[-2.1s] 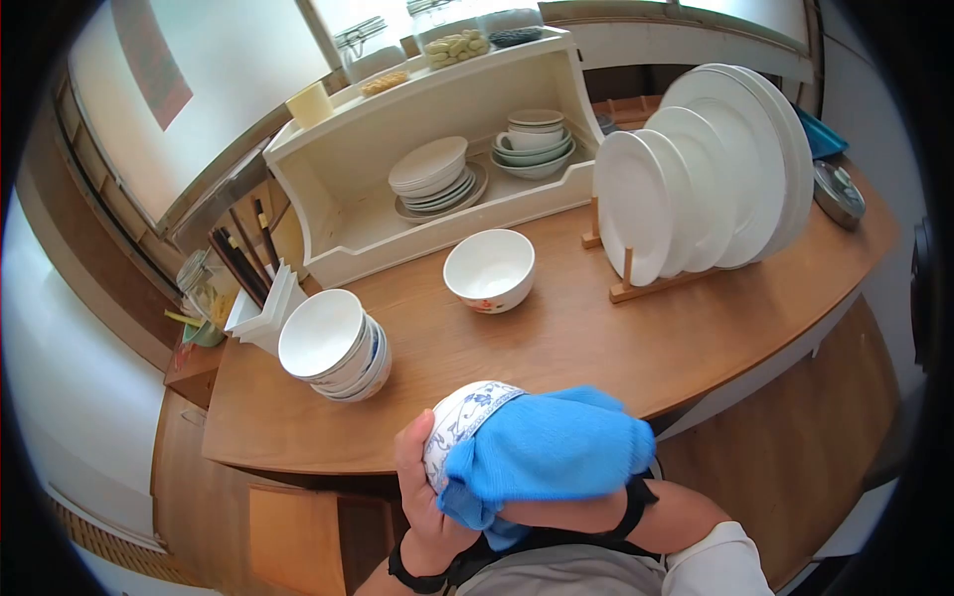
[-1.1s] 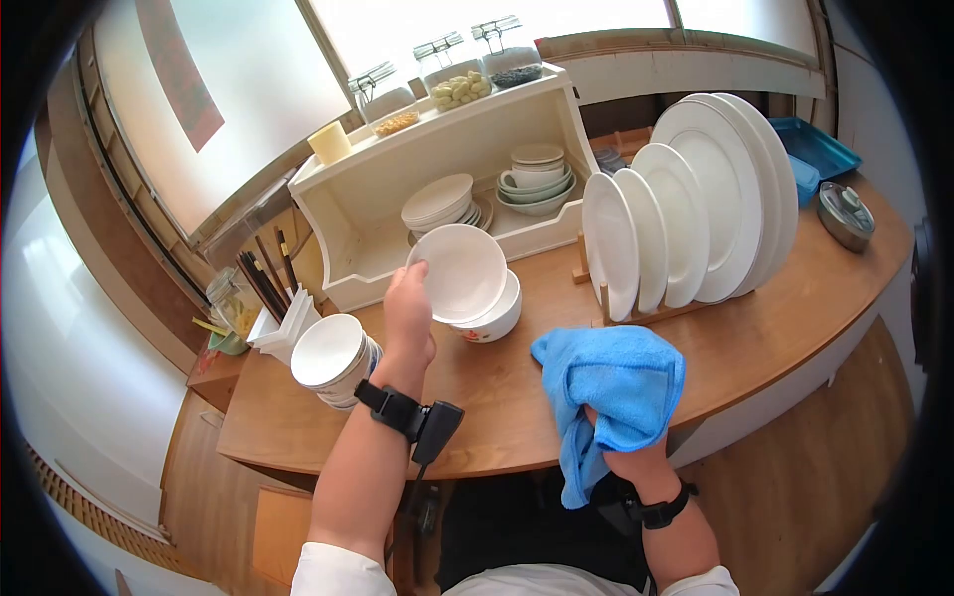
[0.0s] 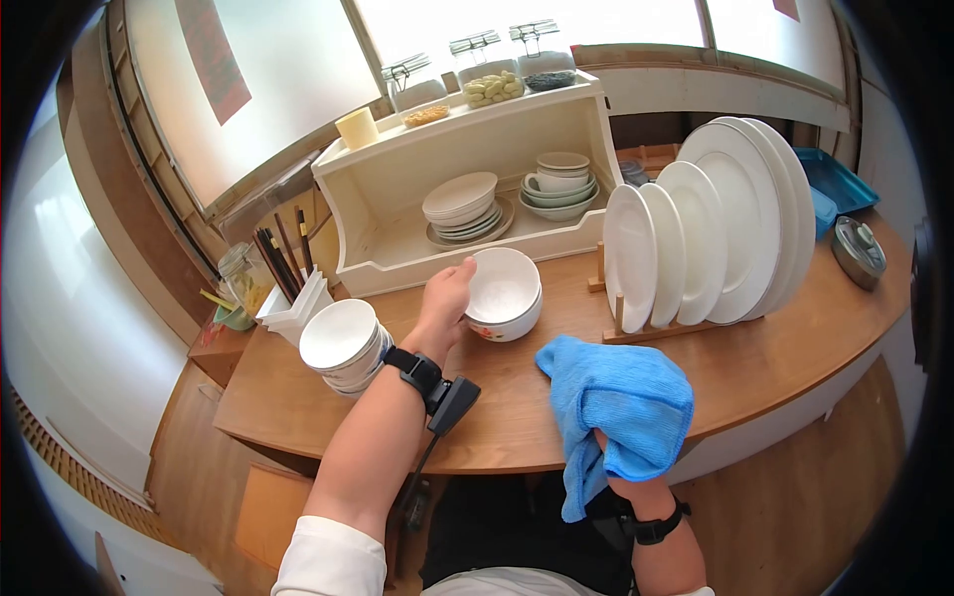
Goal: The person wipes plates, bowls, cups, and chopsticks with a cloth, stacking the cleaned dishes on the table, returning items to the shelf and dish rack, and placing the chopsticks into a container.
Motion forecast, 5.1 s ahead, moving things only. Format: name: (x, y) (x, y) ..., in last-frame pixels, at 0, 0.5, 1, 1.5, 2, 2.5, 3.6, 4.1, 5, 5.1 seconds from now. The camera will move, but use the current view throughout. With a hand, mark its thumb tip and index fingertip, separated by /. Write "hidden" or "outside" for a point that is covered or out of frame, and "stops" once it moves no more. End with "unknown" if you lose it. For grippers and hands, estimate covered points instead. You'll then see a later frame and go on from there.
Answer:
blue cloth: (620, 402) (618, 401) (621, 403) (628, 402) (617, 409) (614, 409) (426, 404) (463, 411) (452, 427) (446, 419)
white bowl with gray floral pattern: (338, 335) (338, 335) (338, 335) (338, 335) (342, 334) (335, 325) (468, 448) (455, 496) (451, 506) (448, 495)
left hand: (471, 257)/(479, 274) (482, 260)/(479, 274) (482, 260)/(484, 274) (441, 279)/(428, 258) (321, 337)/(309, 339) (295, 317)/(294, 315) (461, 486)/(408, 430) (430, 517)/(383, 479) (439, 533)/(392, 480) (431, 535)/(386, 484)
right hand: (583, 430)/(595, 388) (594, 428)/(601, 398) (598, 424)/(607, 399) (612, 427)/(618, 407) (595, 429)/(610, 392) (584, 439)/(600, 401) (444, 489)/(456, 446) (543, 544)/(550, 506) (423, 489)/(434, 455) (427, 494)/(438, 460)

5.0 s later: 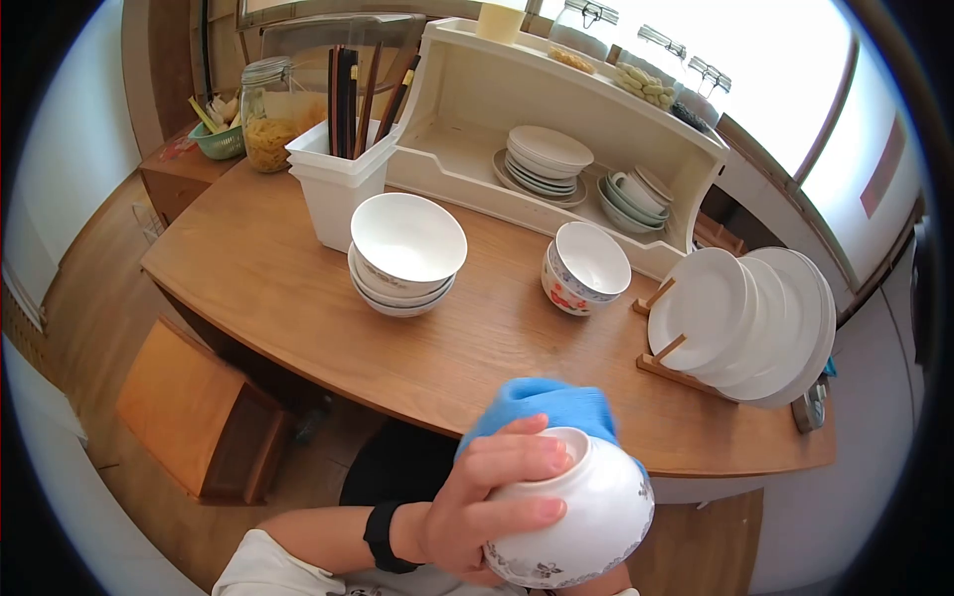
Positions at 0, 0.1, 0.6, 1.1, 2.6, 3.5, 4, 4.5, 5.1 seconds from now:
blue cloth: (549, 408) (540, 396) (504, 393) (567, 406) (581, 453) (662, 429) (658, 432) (663, 433) (667, 434)
white bowl with gray floral pattern: (574, 510) (573, 497) (580, 497) (560, 505) (537, 420) (626, 237) (596, 247) (593, 248) (598, 255)
left hand: (565, 541)/(571, 487) (555, 544)/(553, 490) (562, 538)/(572, 489) (542, 539)/(560, 499) (518, 483)/(511, 392) (620, 192)/(611, 193) (592, 214)/(574, 215) (585, 222)/(574, 224) (590, 214)/(570, 228)
right hand: (486, 473)/(509, 433) (487, 479)/(511, 440) (514, 486)/(535, 448) (537, 486)/(554, 450) (489, 487)/(486, 430) (639, 445)/(655, 404) (634, 451)/(651, 403) stops

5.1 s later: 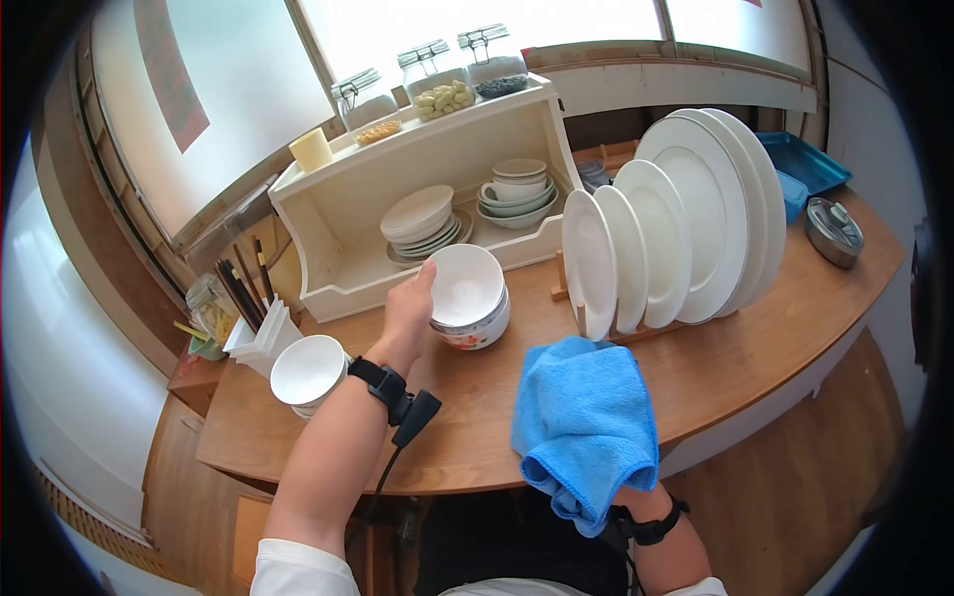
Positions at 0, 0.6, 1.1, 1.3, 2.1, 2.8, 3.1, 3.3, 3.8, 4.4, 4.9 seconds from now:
blue cloth: (587, 422) (582, 423) (583, 422) (587, 419) (456, 423) hidden hidden hidden hidden hidden hidden
white bowl with gray floral pattern: (309, 371) (309, 371) (308, 370) (311, 371) (427, 483) (389, 542) (416, 547) (412, 545) (432, 546) (416, 531) (409, 550)
left hand: (430, 261)/(438, 278) (401, 279)/(392, 266) (281, 367)/(280, 376) (288, 373)/(292, 371) (413, 516)/(381, 466) (362, 581)/(332, 540) outside/(358, 583) outside/(358, 568) outside/(387, 574) (406, 575)/(376, 534) outside/(357, 561)
right hand: (557, 456)/(556, 403) (555, 445)/(552, 403) (579, 441)/(567, 390) (599, 423)/(579, 396) (440, 455)/(426, 423) unknown

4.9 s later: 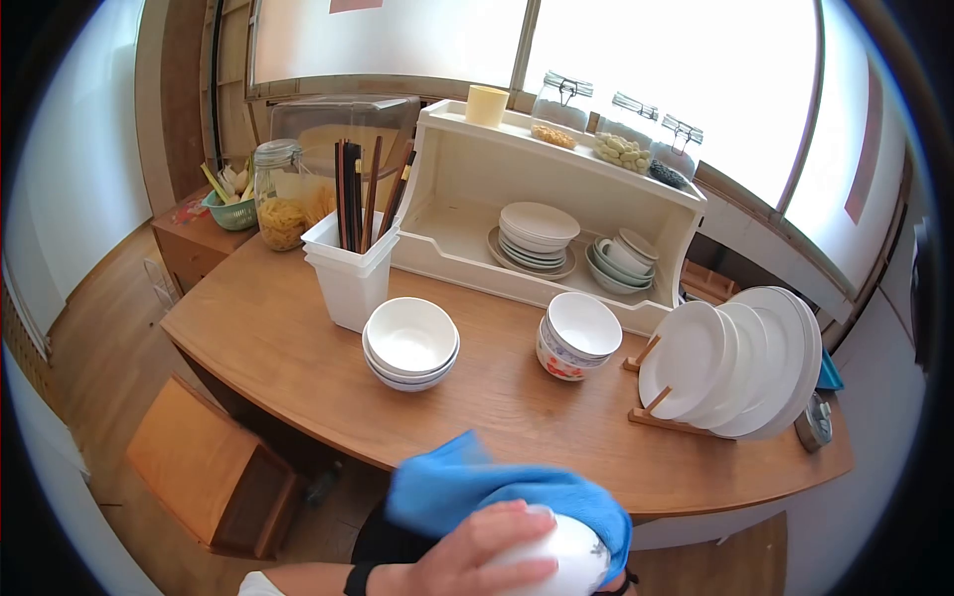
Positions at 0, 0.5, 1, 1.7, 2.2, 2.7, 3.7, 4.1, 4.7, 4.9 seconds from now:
blue cloth: hidden hidden hidden (581, 493) (573, 497) (527, 535) (606, 531) (633, 497) (646, 495) (648, 495)
white bowl with gray floral pattern: (558, 557) (566, 559) (573, 555) (529, 537) (521, 491) (491, 470) (544, 394) (593, 290) (588, 318) (592, 317)
left hand: outside/(548, 571) outside/(550, 591) outside/(546, 589) (517, 569)/(524, 538) (502, 510)/(489, 446) (431, 480)/(463, 433) (483, 348)/(501, 324) (572, 256)/(566, 256) (570, 299)/(568, 293) (571, 301)/(578, 288)

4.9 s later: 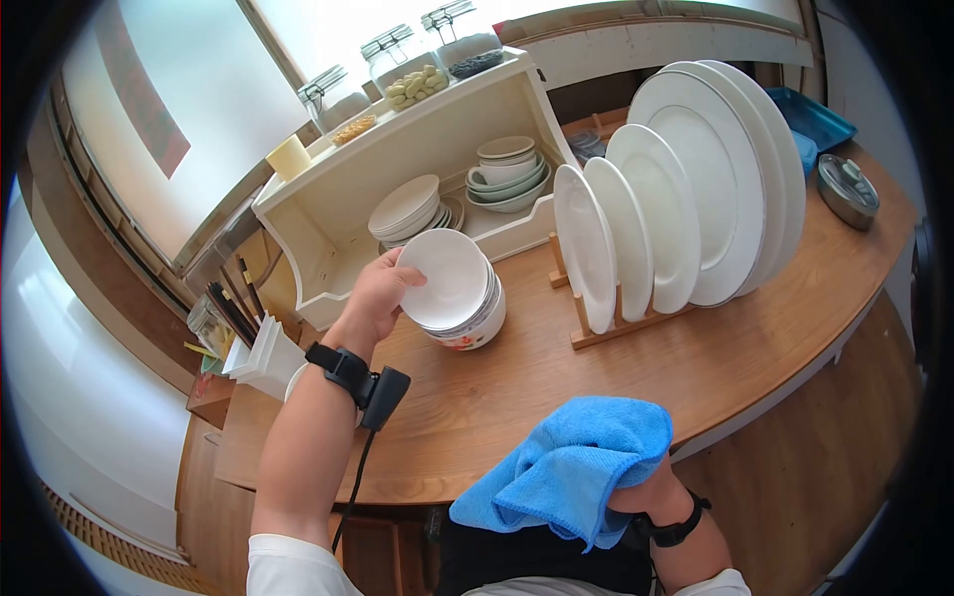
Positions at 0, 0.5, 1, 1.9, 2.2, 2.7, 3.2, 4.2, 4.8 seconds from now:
blue cloth: (574, 465) (574, 467) (553, 470) (565, 469) (550, 471) (425, 509) (461, 495) (475, 478) (460, 483)
small white bowl with blue flowers: (320, 393) (320, 393) (320, 393) (319, 392) (299, 412) (391, 535) (382, 564) (379, 570) (390, 539)
left hand: (423, 274)/(430, 254) (428, 250)/(434, 253) (348, 299)/(346, 292) (285, 397)/(290, 398) (267, 421)/(266, 395) (375, 541)/(348, 503) (361, 579)/(316, 545) (351, 590)/(319, 562) (380, 555)/(334, 522)
right hand: (566, 478)/(563, 440) (562, 486)/(560, 443) (542, 503)/(539, 457) (575, 460)/(588, 424) (585, 444)/(571, 421) (399, 519)/(377, 484) (420, 516)/(402, 482) (426, 520)/(413, 486) (441, 523)/(436, 495)

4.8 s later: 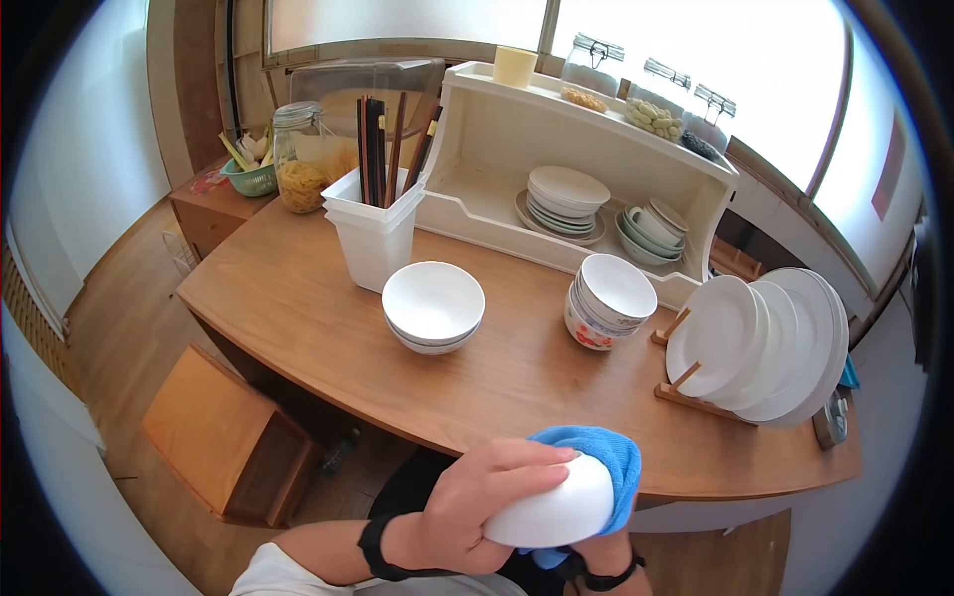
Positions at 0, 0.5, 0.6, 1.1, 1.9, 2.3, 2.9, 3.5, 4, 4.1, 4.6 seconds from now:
blue cloth: (599, 462) (577, 473) (507, 487) (554, 471) (589, 512) (575, 530) (586, 495) (646, 470) stops
small white bowl with blue flowers: (555, 502) (561, 531) (573, 549) (577, 538) (507, 437) (552, 489) (569, 437) (625, 252) (625, 281) stops
left hand: (550, 519)/(566, 474) (553, 558)/(578, 531) (550, 581)/(566, 553) (559, 576)/(565, 528) (459, 416)/(465, 379) (536, 562)/(523, 471) (515, 426)/(516, 364) (608, 218)/(599, 224) (619, 251)/(611, 252) (620, 249)/(610, 251) (620, 250)/(602, 249)
right hand: (558, 495)/(550, 466) (610, 477)/(587, 459) (614, 473)/(585, 454) (554, 507)/(550, 469) (546, 531)/(547, 496) (530, 538)/(519, 499) (559, 549)/(537, 527) (642, 471)/(652, 440) (643, 477)/(653, 444) stops

